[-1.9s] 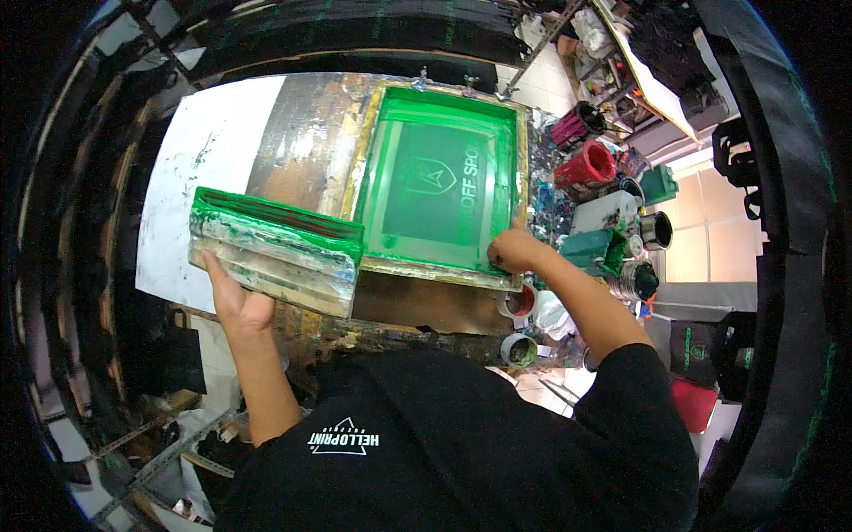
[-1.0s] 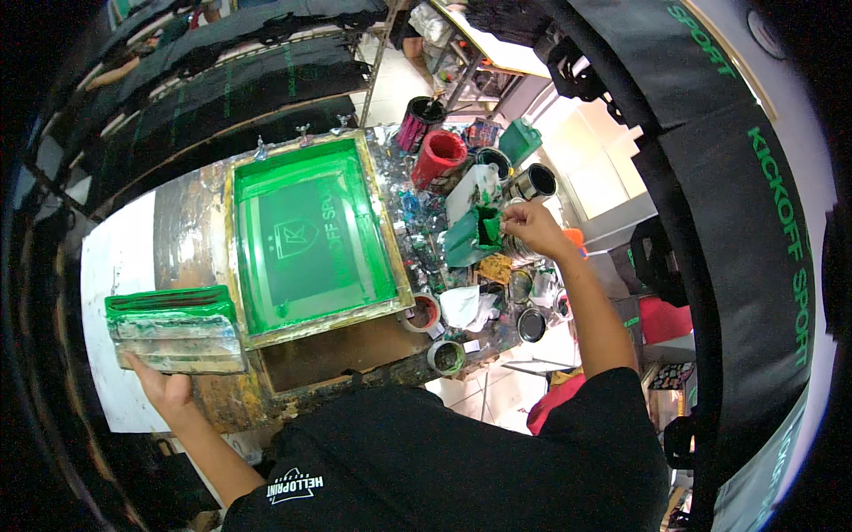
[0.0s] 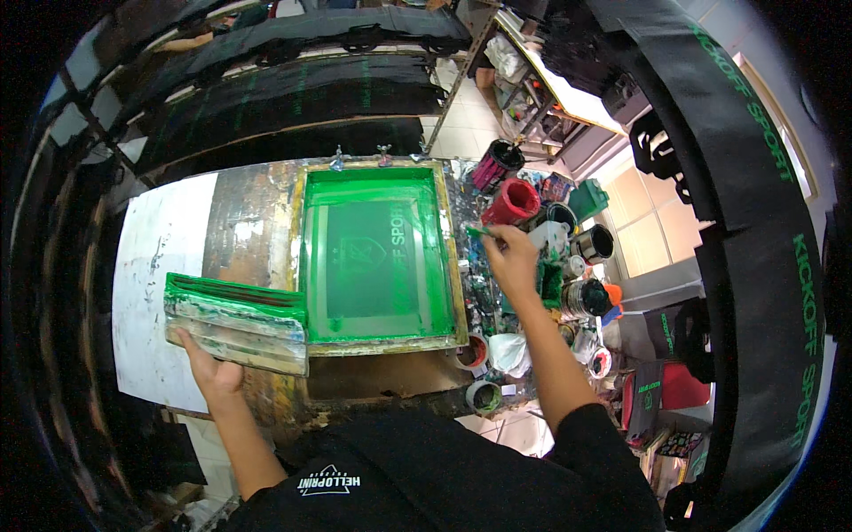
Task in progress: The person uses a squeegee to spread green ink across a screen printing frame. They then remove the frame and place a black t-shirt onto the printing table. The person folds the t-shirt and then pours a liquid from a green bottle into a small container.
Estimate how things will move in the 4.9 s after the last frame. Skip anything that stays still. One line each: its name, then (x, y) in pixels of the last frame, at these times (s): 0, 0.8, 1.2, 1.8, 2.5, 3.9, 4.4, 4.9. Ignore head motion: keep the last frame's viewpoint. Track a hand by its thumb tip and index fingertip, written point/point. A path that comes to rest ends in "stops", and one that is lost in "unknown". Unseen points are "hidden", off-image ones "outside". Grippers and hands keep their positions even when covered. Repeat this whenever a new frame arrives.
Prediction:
wooden squeegee with green ink: (232, 314) (223, 299) (218, 308) (211, 320) (212, 316) (237, 329) (234, 325) (235, 318)
small green ink scraper: (475, 231) hidden hidden hidden (338, 193) (551, 307) (553, 318) (529, 279)
right hand: (490, 239)/(496, 231) (444, 183)/(444, 186) (432, 183)/(435, 184) (340, 185)/(342, 186) (336, 187)/(340, 187) (556, 325)/(555, 313) (564, 334)/(558, 324) (539, 289)/(542, 275)

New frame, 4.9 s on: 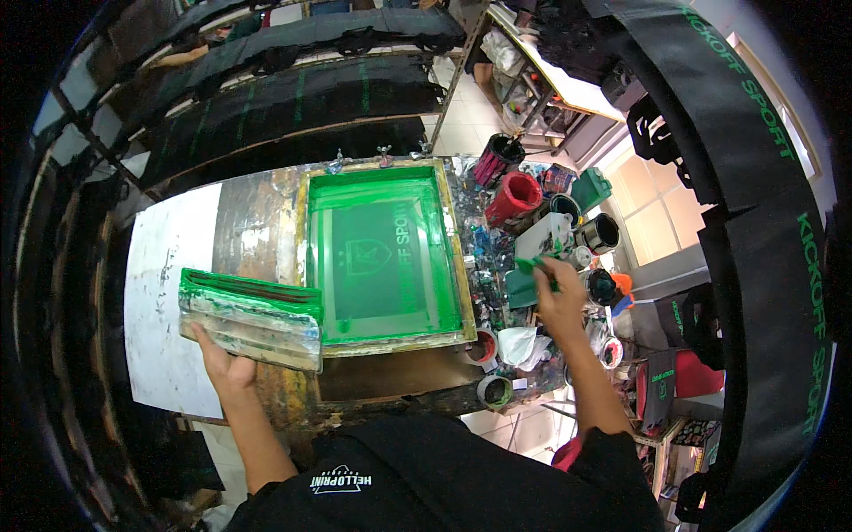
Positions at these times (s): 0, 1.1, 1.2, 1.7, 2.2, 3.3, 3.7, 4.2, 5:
wooden squeegee with green ink: (250, 318) (236, 307) (237, 308) (235, 315) (223, 338) (257, 323) (273, 341) (248, 384) (249, 371)
small green ink scraper: (527, 266) (444, 178) (443, 179) (419, 185) (346, 187) (580, 275) (559, 283) (557, 293) (562, 300)
left hand: (193, 321)/(214, 301) (189, 302)/(207, 289) (191, 304)/(209, 291) (190, 315)/(206, 301) (180, 340)/(195, 324) (196, 315)/(224, 298) (201, 334)/(231, 306) (184, 396)/(203, 366) (188, 382)/(209, 355)
right hand: (538, 275)/(539, 261) (442, 183)/(448, 185) (442, 184)/(447, 185) (414, 190)/(421, 188) (343, 194)/(351, 193) (585, 285)/(590, 282) (561, 301)/(566, 296) (562, 315)/(565, 307) (570, 319)/(569, 317)

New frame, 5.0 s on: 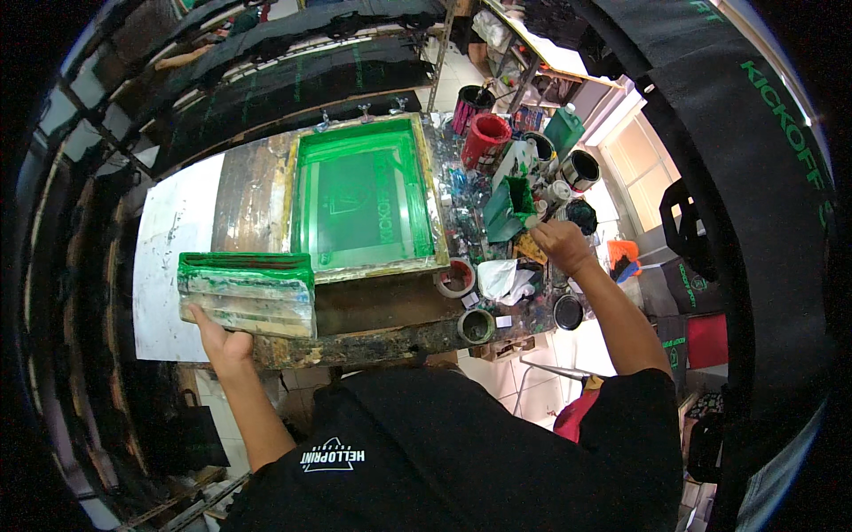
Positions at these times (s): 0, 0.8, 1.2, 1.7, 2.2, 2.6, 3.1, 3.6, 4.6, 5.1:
wooden squeegee with green ink: (246, 294) (258, 252) (257, 267) (279, 240) (239, 298) (220, 245) (306, 131) (306, 114) (260, 199) (123, 317)
green-inked screen printing frame: (363, 199) (363, 199) (363, 199) (363, 199) (363, 199) (363, 199) (363, 199) (367, 206) (301, 262) (267, 275)
small green ink scraper: (530, 221) (526, 217) (564, 256) (549, 300) hidden hidden hidden hidden hidden hidden
left hand: (192, 302)/(213, 282) (203, 259)/(225, 244) (200, 274)/(221, 262) (238, 260)/(264, 247) (339, 239)/(350, 239) (315, 249)/(320, 247) (297, 254)/(298, 259) (307, 266)/(307, 278) (252, 350)/(261, 350) (241, 352)/(248, 358)
right hand: (540, 240)/(539, 237) (533, 241)/(536, 236) (569, 265)/(575, 258) (561, 302)/(565, 304) (453, 223)/(435, 256) (413, 223)/(407, 240) (417, 160)/(412, 176) (408, 143)/(404, 166) (376, 135)/(374, 163) (314, 179)/(318, 207)

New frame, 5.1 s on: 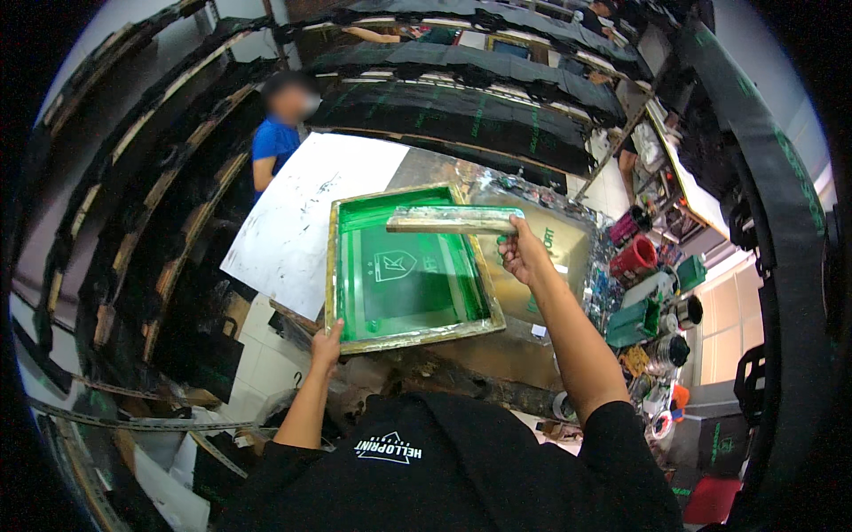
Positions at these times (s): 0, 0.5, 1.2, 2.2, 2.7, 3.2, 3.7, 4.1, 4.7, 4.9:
wooden squeegee with green ink: (454, 221) (345, 189) (384, 153) (408, 113) stops
green-inked screen printing frame: (410, 270) (403, 267) (398, 267) (396, 261) (396, 231) (408, 192) (428, 149) (756, 252) stops
left hand: (341, 320)/(340, 330) (339, 313)/(332, 325) (333, 320)/(326, 328) (326, 310)/(316, 320) (320, 269)/(320, 280) (328, 223)/(334, 235) (367, 174)/(374, 189) (389, 182)/(397, 201) (393, 255)/(401, 274) (386, 267)/(394, 285)
right hand: (514, 216)/(502, 241) (463, 217)/(454, 241) (437, 197)/(434, 211) (465, 177)/(453, 199) (573, 278)/(564, 292) (587, 314)/(582, 326) (655, 269)/(655, 284) (618, 350)/(622, 356) (640, 406)/(637, 413) (635, 406)/(631, 413)

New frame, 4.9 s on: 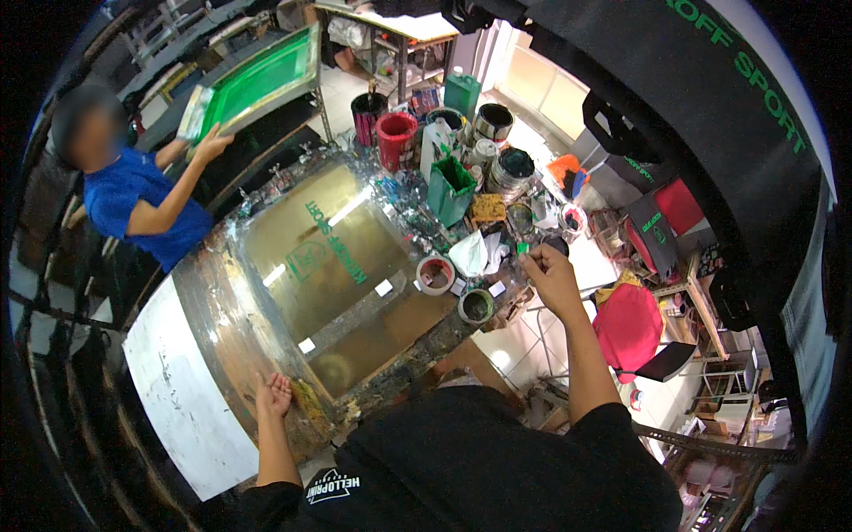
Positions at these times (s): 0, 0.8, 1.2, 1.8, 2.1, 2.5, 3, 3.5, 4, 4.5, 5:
black cloth rag: (506, 239) (506, 239) (506, 239) (506, 239) (506, 239) (506, 239) (506, 239) (495, 233) (497, 229) (504, 204) (513, 201)
left hand: (254, 373)/(275, 373) (280, 409)/(300, 414) (288, 415)/(308, 418) (289, 428)/(307, 426) (288, 429)/(306, 428) (289, 428)/(305, 428) (290, 428)/(304, 428) (290, 428)/(305, 427) (291, 430)/(307, 428) (284, 423)/(302, 424) (367, 333)/(379, 337)
right hand: (520, 260)/(526, 264) (519, 270)/(524, 270) (513, 254)/(517, 245) (508, 242)/(508, 230) (512, 239)/(509, 226) (508, 237)/(500, 228) (507, 242)/(503, 235) (511, 251)/(507, 239) (508, 239)/(507, 233) (516, 206)/(518, 200) (524, 201)/(522, 195)

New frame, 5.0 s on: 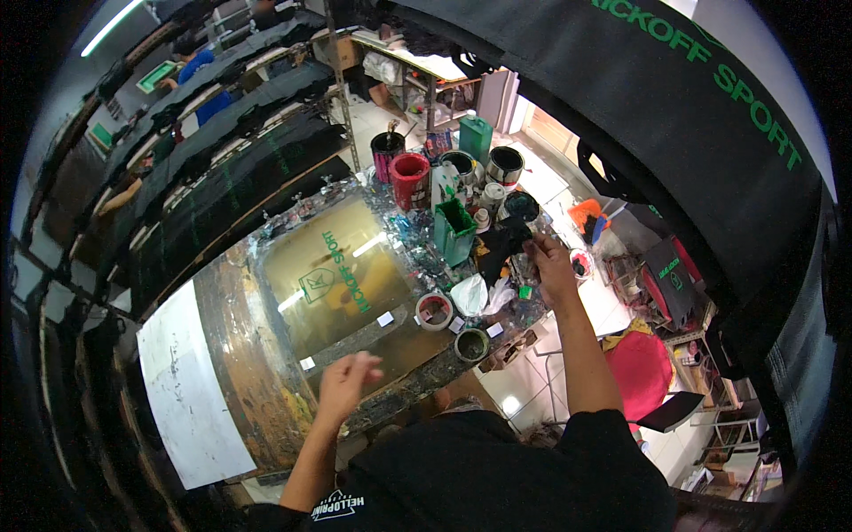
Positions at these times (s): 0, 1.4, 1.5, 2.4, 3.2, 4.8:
black cloth rag: (503, 245) (399, 369) (392, 369) (332, 373) (296, 377) (271, 394)
left hand: (359, 355)/(372, 361) (396, 377)/(388, 362) (389, 374)/(383, 359) (344, 362)/(348, 366) (312, 364)/(317, 356) (284, 379)/(295, 372)
right hand: (526, 245)/(525, 240) (423, 360)/(407, 372) (421, 361)/(401, 369) (390, 407)/(364, 370) (359, 405)/(333, 375) (333, 412)/(308, 392)

